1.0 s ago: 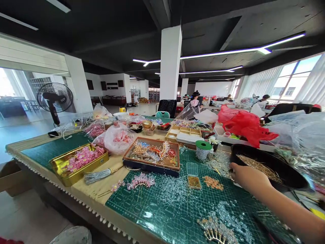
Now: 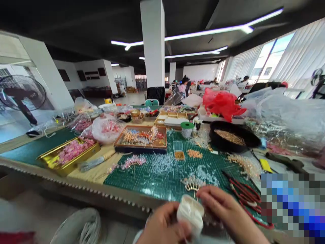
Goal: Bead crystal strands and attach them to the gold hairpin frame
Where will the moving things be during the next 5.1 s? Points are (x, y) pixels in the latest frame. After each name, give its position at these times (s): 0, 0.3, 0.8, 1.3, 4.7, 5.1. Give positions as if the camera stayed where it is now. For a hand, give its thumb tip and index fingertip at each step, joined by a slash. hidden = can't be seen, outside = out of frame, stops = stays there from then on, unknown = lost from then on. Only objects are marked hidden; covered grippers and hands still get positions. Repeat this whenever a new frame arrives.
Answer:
white wireless earbud: hidden hidden (194, 219) (221, 207) (229, 194) (229, 194)
right hand: (200, 196)/(198, 204) (199, 196)/(194, 191) (197, 222)/(188, 215) (227, 209)/(219, 199) unknown

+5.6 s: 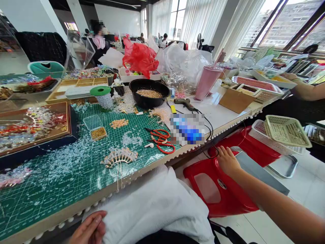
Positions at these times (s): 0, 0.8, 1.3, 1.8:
thin gold wire strand: (239, 142) (192, 171) (211, 168) hidden
right hand: (213, 161)/(212, 154) (146, 228)/(153, 239) (164, 211)/(169, 216) (168, 192)/(165, 190)

